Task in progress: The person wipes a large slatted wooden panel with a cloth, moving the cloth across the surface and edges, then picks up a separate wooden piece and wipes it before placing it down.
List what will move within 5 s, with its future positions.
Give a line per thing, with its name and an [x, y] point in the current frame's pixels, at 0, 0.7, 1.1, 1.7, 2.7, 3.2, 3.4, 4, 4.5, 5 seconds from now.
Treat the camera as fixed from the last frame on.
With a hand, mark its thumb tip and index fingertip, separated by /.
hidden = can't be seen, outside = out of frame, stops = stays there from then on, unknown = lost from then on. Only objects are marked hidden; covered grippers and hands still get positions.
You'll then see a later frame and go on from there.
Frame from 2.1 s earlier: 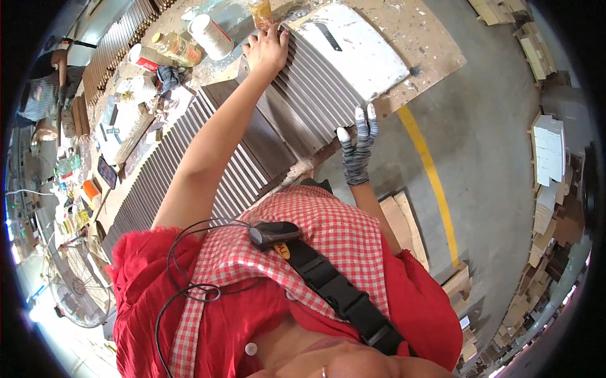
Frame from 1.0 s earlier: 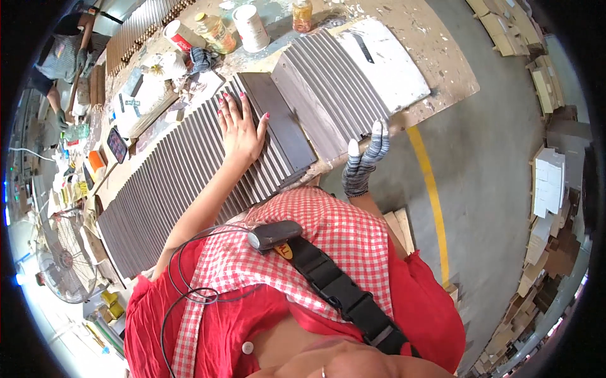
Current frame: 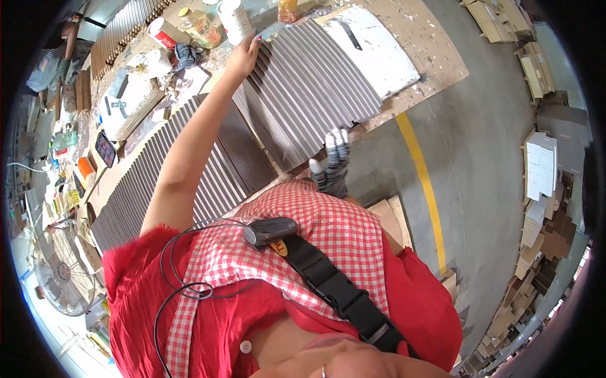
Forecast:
white paper tissue: hidden hidden hidden [76, 174] [76, 174] [76, 174] [76, 174] [82, 162] [76, 172] [20, 196]
bunch of gray-brown wooden panels: [279, 112] [280, 113] [268, 117] stops
left hand: [259, 39]/[255, 38] [266, 43]/[264, 44] [201, 116]/[192, 98] [218, 144]/[204, 123] [257, 104]/[250, 67] [311, 263]/[300, 223] [169, 149]/[168, 141] [95, 160]/[89, 167] [73, 165]/[71, 162] [44, 192]/[37, 178]
right hand: [311, 157]/[329, 133] [300, 158]/[321, 134] [342, 142]/[368, 124] [332, 113]/[347, 93] [335, 87]/[344, 76] [323, 73]/[329, 59] [321, 71]/[327, 57] [335, 71]/[340, 59] stops

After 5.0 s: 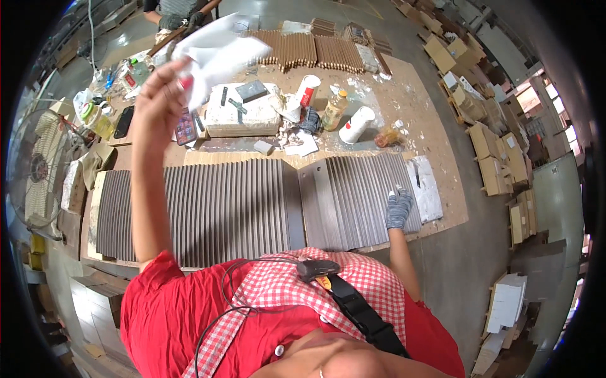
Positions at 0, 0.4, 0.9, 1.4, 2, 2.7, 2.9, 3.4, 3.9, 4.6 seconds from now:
white paper tissue: [218, 55] [485, 356] [445, 361] [503, 330] [500, 345] [425, 324] [433, 320] [493, 217] [528, 294] [491, 340]
left hand: [175, 89]/[179, 69] [423, 363]/[442, 358] [448, 346]/[458, 341] [419, 354]/[428, 349] [364, 313]/[373, 310] [320, 314]/[327, 314] [313, 321]/[321, 321] [385, 189]/[393, 166] [397, 314]/[433, 290] [442, 352]/[459, 356]

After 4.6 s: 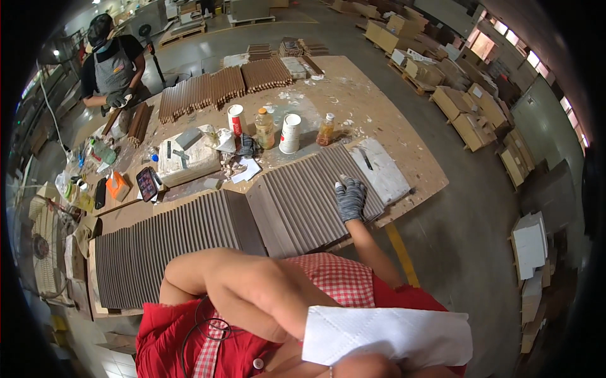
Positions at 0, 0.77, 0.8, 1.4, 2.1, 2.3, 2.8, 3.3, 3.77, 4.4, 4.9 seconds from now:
white paper tissue: [386, 335] [301, 337] [291, 341] [412, 342] [265, 348] [261, 341] [303, 290] [296, 179] [368, 346] [437, 354] [479, 343]
left hand: [281, 343]/[322, 355] [268, 324]/[274, 327] [261, 318]/[267, 326] [143, 356]/[140, 368] [155, 361]/[142, 364] [162, 345]/[156, 348] [271, 273]/[285, 263] [285, 191]/[284, 169] [380, 319]/[405, 309] [434, 336]/[445, 335] [392, 346]/[393, 349]

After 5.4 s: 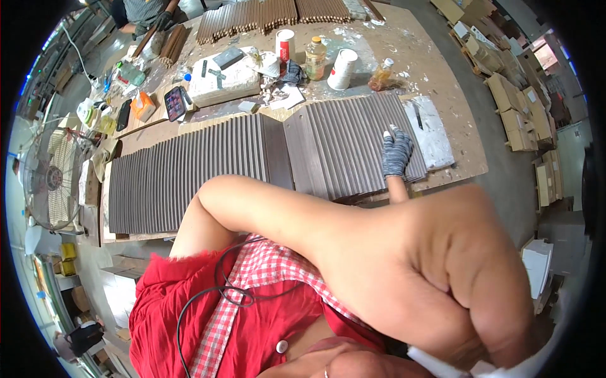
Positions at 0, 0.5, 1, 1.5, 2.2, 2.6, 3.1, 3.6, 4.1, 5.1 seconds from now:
white paper tissue: [464, 366] [406, 349] [277, 323] [280, 174] [260, 247] [276, 292] [266, 318] [242, 285] hidden hidden
left hand: [426, 351]/[412, 350] [390, 342]/[361, 341] [252, 315]/[245, 309] [252, 176]/[266, 170] [243, 240]/[254, 237] [263, 290]/[263, 277] [253, 317]/[254, 312] [234, 282]/[238, 280] [129, 258]/[131, 260] [259, 172]/[250, 146]
right hand: [388, 132]/[394, 127] [389, 133]/[395, 127] [389, 133]/[396, 127] [389, 131]/[396, 126] [384, 128]/[390, 121] [341, 99]/[341, 92] [312, 101]/[310, 96] [358, 102]/[354, 99] [297, 180]/[302, 164] [282, 207]/[293, 180]

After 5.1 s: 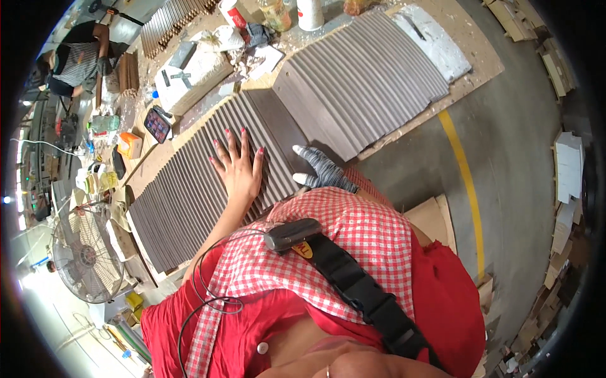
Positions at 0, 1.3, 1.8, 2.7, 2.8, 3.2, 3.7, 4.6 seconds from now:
bunch of gray-brown wooden panels: [268, 149] [276, 134] [286, 138] stops
left hand: [260, 152]/[242, 131] [228, 111]/[239, 106] [264, 135]/[252, 140] [275, 136]/[272, 145] [278, 138]/[271, 146] [244, 175]/[235, 158] [222, 172]/[199, 162] [233, 167]/[203, 156]
right hand: [295, 177]/[297, 147] [326, 175]/[352, 155] [319, 168]/[344, 153] [370, 84]/[397, 67] [365, 80]/[394, 63] [371, 81]/[398, 65] [390, 61]/[415, 49] [394, 63]/[418, 49]

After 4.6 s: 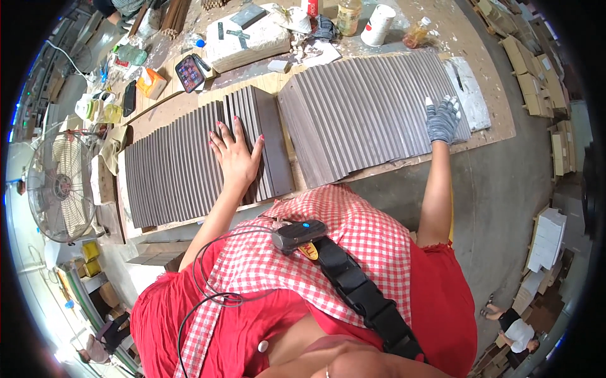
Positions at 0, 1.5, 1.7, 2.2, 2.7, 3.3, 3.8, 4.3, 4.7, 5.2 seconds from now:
bunch of gray-brown wooden panels: [256, 144] [290, 132] [286, 132] stops
left hand: [260, 139]/[233, 118] [318, 74]/[304, 72] [315, 73]/[301, 72] [316, 70]/[300, 71] [312, 68]/[301, 68] [300, 70]/[293, 58] [223, 161]/[194, 148] [228, 162]/[196, 149] [234, 160]/[199, 147] [251, 153]/[206, 148]
right hand: [428, 100]/[450, 96] [433, 101]/[449, 97] [422, 137]/[416, 131] [322, 184]/[319, 183] [318, 177]/[323, 180] [390, 97]/[412, 88] [393, 98]/[413, 88] [391, 98]/[412, 88] [381, 97]/[401, 82] [374, 83]/[386, 67]

